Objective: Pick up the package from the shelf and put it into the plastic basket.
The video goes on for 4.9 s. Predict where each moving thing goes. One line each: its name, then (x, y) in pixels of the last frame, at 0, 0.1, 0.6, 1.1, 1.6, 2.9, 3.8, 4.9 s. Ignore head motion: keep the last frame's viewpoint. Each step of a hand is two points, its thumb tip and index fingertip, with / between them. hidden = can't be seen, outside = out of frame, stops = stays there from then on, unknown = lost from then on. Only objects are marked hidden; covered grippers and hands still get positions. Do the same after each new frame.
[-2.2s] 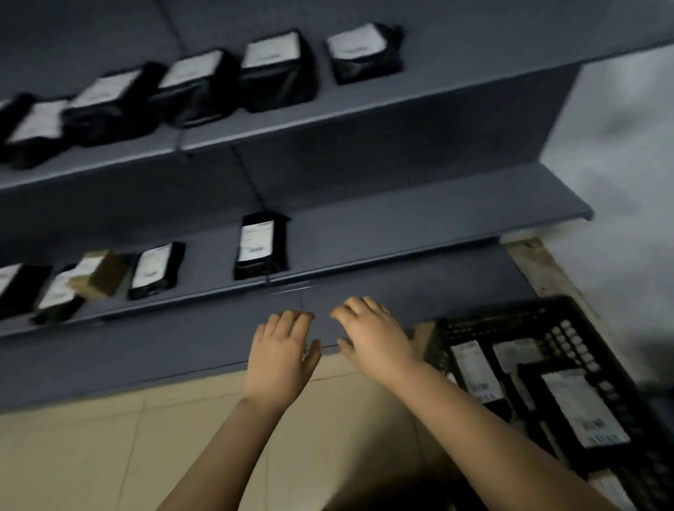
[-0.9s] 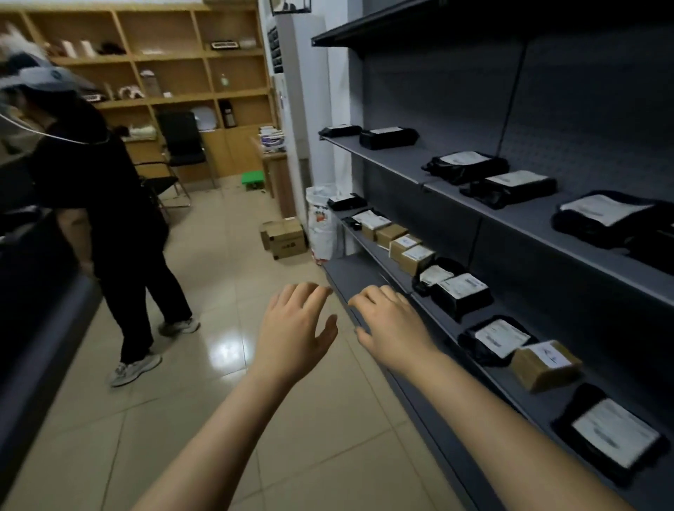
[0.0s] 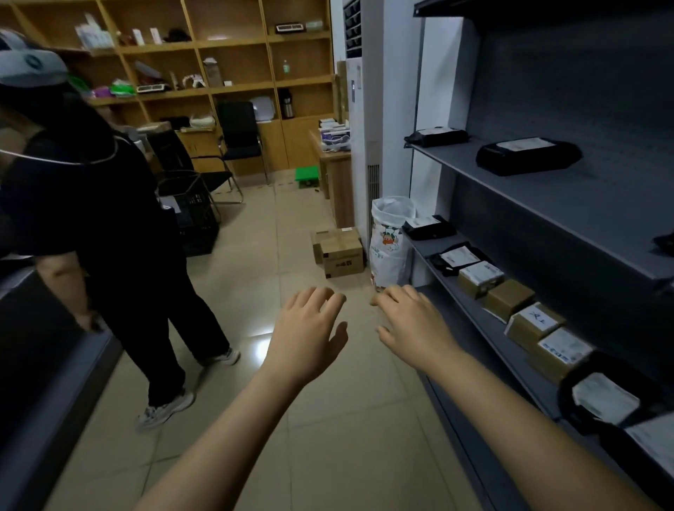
black plastic mailer with white label: (459, 259) (459, 259) (459, 259) (459, 259) (459, 259) (455, 261) (457, 229) (442, 240)
left hand: (340, 327)/(337, 307) (335, 306)/(332, 287) (345, 228)/(343, 215) (365, 207)/(365, 199) (387, 209)/(393, 205) (440, 262)/(450, 255) (438, 235)/(445, 221) (441, 244)/(448, 243)
right hand: (378, 320)/(368, 297) (370, 297)/(363, 277) (369, 222)/(365, 213) (378, 204)/(380, 197) (403, 212)/(411, 207) (448, 267)/(460, 266) (444, 241)/(459, 232) (452, 269)/(465, 263)

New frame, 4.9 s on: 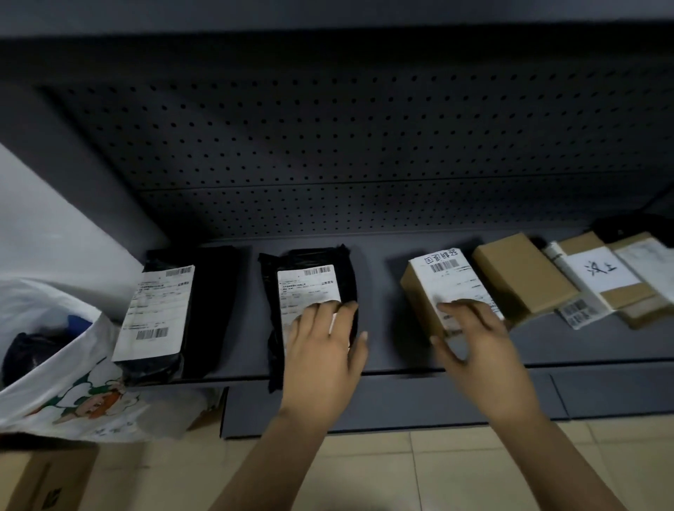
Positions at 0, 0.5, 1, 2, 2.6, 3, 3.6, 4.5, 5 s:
small cardboard box with white label: (451, 292) (452, 293) (443, 289) (517, 392) outside hidden hidden hidden hidden
left hand: (360, 333)/(351, 308) (453, 326)/(419, 300) (436, 324)/(428, 314) (555, 423)/(526, 329) unknown
right hand: (437, 344)/(438, 308) (482, 336)/(485, 296) (472, 318)/(466, 298) (563, 421)/(528, 305) outside unknown

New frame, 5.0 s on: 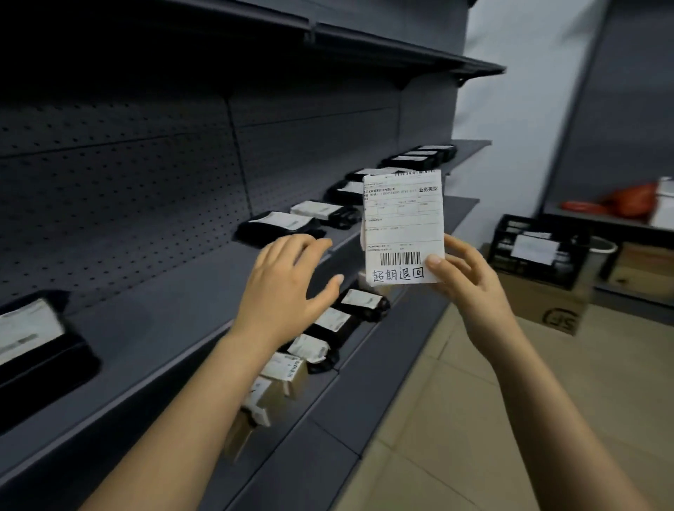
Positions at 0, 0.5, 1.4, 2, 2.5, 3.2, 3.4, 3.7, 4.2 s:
small cardboard box with white label: (403, 228) (564, 237) (587, 200) (625, 177) (608, 167) (606, 164) (604, 165) (595, 174) (575, 199)
left hand: (335, 273)/(325, 246) (499, 264)/(487, 243) (539, 211)/(540, 203) (583, 189)/(581, 183) (573, 178)/(575, 169) (581, 170)/(581, 165) (583, 172)/(581, 169) (574, 181)/(573, 179) (560, 196)/(557, 198)
right hand: (426, 258)/(433, 236) (588, 262)/(589, 250) (593, 210)/(609, 213) (634, 183)/(643, 186) (615, 171)/(623, 173) (613, 168)/(618, 168) (611, 166)/(615, 170) (601, 173)/(604, 179) (580, 200)/(582, 203)

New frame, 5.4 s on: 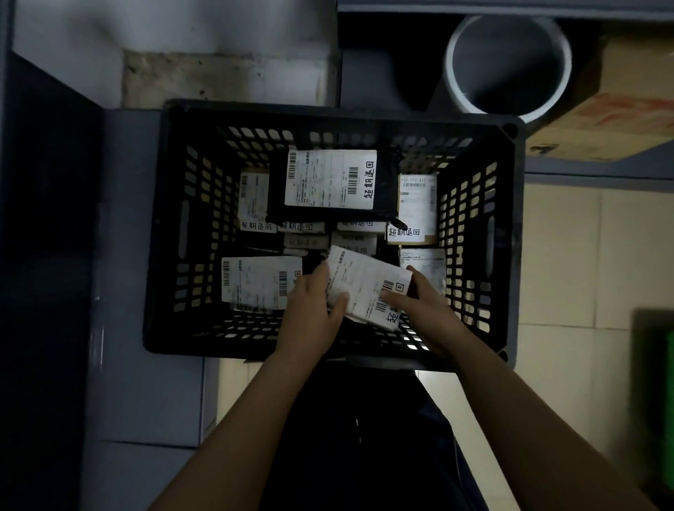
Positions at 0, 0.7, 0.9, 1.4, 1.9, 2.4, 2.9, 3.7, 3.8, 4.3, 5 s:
small cardboard box with white label: (368, 287) (366, 293) (367, 293) (368, 290) (372, 294) (367, 291) (368, 343) hidden hidden hidden hidden
left hand: (345, 290)/(324, 256) (354, 319)/(336, 281) (355, 320)/(345, 286) (359, 313)/(353, 280) (364, 312)/(358, 276) (356, 307)/(356, 280) (310, 366)/(308, 344) unknown
right hand: (380, 298)/(388, 277) (382, 297)/(396, 268) (388, 299)/(397, 269) (397, 305)/(391, 274) (394, 299)/(389, 278) (401, 305)/(392, 285) (367, 322)/(354, 296) unknown

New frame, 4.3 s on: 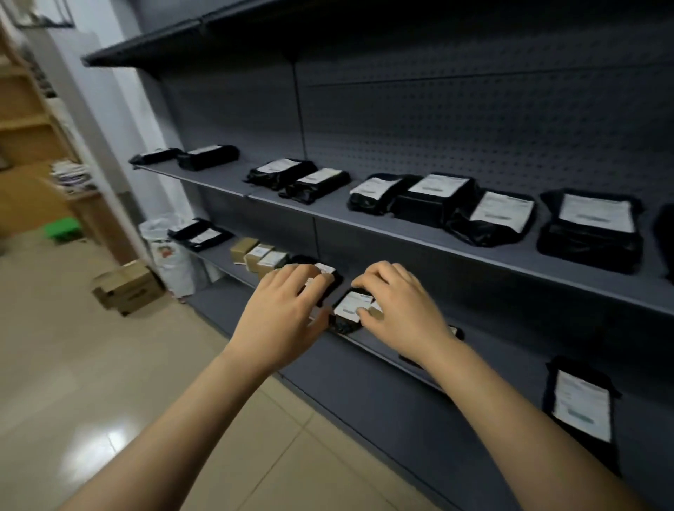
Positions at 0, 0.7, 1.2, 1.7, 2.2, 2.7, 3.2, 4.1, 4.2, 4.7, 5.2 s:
small brown taped cardboard box with label: (244, 250) (244, 250) (244, 250) (244, 250) (244, 250) (244, 250) (244, 250) (237, 254) (233, 253) stops
left hand: (323, 309)/(324, 281) (235, 260)/(230, 239) (145, 237)/(140, 222) (133, 219)/(131, 212) (162, 218)/(166, 214) (188, 227)/(196, 224) (221, 250)/(229, 242) (219, 257)/(223, 246) (218, 255)/(221, 241) (212, 256)/(214, 244) (213, 256)/(216, 245)
right hand: (361, 307)/(355, 286) (259, 251)/(253, 238) (169, 229)/(166, 217) (154, 218)/(152, 210) (182, 222)/(182, 217) (209, 236)/(215, 230) (232, 251)/(242, 241) (226, 254)/(233, 246) (225, 253)/(229, 244) (216, 255)/(228, 246) (218, 250)/(228, 245)

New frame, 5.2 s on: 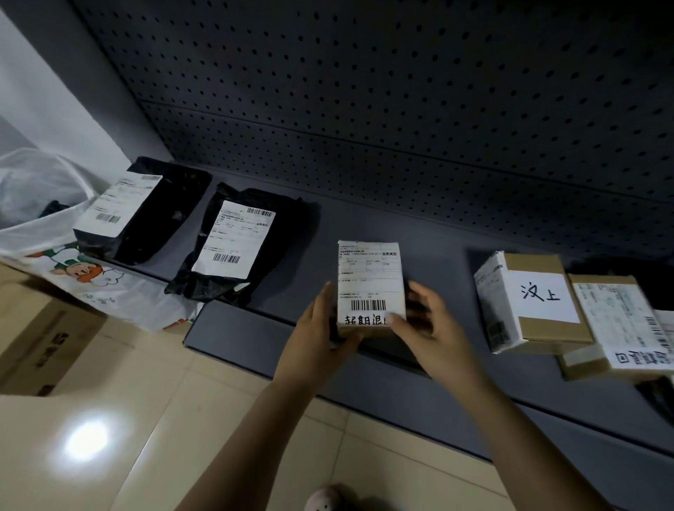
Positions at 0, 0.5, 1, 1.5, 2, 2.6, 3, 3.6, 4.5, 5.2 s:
small brown taped cardboard box with label: (371, 288) (378, 281) (446, 336) hidden hidden hidden hidden hidden hidden hidden
left hand: (361, 332)/(335, 279) (369, 335)/(342, 275) (366, 419)/(348, 351) unknown
right hand: (386, 316)/(402, 282) (401, 316)/(405, 286) (490, 412)/(512, 357) unknown

